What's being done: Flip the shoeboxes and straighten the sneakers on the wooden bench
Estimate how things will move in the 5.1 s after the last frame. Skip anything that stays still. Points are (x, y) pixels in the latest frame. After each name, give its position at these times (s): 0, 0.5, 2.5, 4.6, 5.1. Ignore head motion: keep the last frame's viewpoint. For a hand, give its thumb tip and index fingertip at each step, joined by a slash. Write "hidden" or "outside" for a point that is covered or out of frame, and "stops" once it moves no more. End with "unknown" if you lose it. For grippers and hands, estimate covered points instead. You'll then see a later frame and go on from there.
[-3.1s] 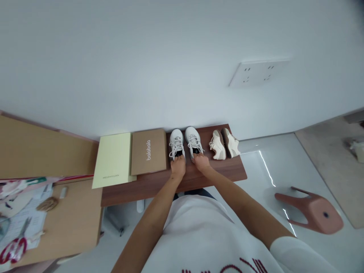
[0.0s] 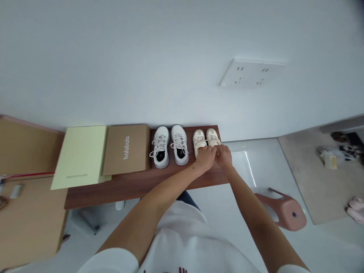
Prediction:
pale yellow shoebox: (81, 156) (81, 156) (78, 168) (82, 161) (82, 161)
brown balabala shoebox: (127, 149) (127, 149) (127, 149) (121, 151) (118, 157)
left hand: (213, 155)/(214, 152) (154, 182)/(158, 168) (45, 197)/(61, 191) (99, 178)/(98, 166) (111, 187)/(107, 173)
right hand: (216, 152)/(214, 149) (196, 168)/(194, 163) unknown

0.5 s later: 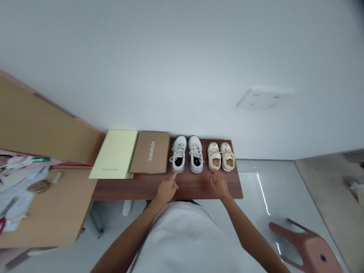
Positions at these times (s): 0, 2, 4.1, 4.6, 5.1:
pale yellow shoebox: (115, 155) (112, 162) (116, 157) stops
left hand: (173, 183)/(177, 171) (87, 182)/(97, 180) (132, 171)/(130, 162) (139, 181)/(136, 169) (140, 172)/(135, 169)

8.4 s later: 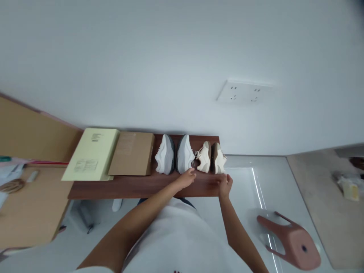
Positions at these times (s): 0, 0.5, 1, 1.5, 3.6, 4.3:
pale yellow shoebox: (92, 155) (92, 155) (92, 155) (92, 157) (105, 156) (98, 159)
left hand: (197, 175)/(195, 169) (116, 184)/(120, 181) (65, 178)/(75, 173) (54, 174)/(64, 169) (80, 161)/(93, 161) (63, 165)/(80, 166)
right hand: (225, 175)/(226, 175) (192, 168)/(196, 163) (104, 184)/(103, 173) (103, 182)/(105, 168) (104, 161)/(113, 159) (100, 165)/(110, 164)

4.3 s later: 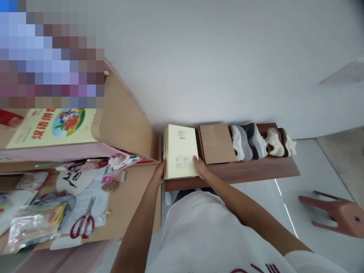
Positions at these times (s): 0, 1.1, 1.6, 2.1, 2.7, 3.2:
left hand: (166, 158)/(171, 159) (172, 162)/(171, 157) (171, 160)/(178, 161) unknown
right hand: (194, 155)/(192, 155) (183, 162)/(186, 152) (190, 162)/(192, 152) (201, 162)/(199, 154) (191, 158)/(190, 157) (192, 157)/(191, 158)

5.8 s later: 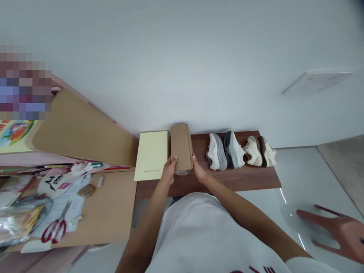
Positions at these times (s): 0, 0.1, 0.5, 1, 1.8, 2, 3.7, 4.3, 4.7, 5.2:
brown balabala shoebox: (181, 149) (181, 149) (184, 150) (195, 150) (189, 150) stops
left hand: (177, 156)/(178, 155) (177, 156)/(178, 155) (178, 160)/(179, 156) (180, 161)/(183, 162) (176, 163)/(174, 161) (176, 165)/(175, 162) (195, 166)/(186, 156) (217, 169)/(212, 162) unknown

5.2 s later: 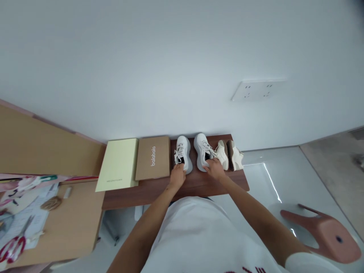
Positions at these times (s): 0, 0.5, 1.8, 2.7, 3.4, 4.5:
small cream sneaker: (222, 155) (222, 155) (222, 154) (220, 146) (219, 147) (219, 149)
small cream sneaker: (235, 155) (235, 155) (235, 156) (234, 146) stops
left hand: (184, 172)/(186, 168) (184, 172)/(185, 170) (218, 170)/(216, 163) (221, 161)/(223, 153) (220, 160)/(222, 155) (197, 186)/(197, 190)
right hand: (204, 168)/(204, 166) (198, 169)/(199, 168) (239, 169)/(242, 163) (237, 162)/(235, 160) (233, 162)/(231, 161) (216, 182)/(214, 184)

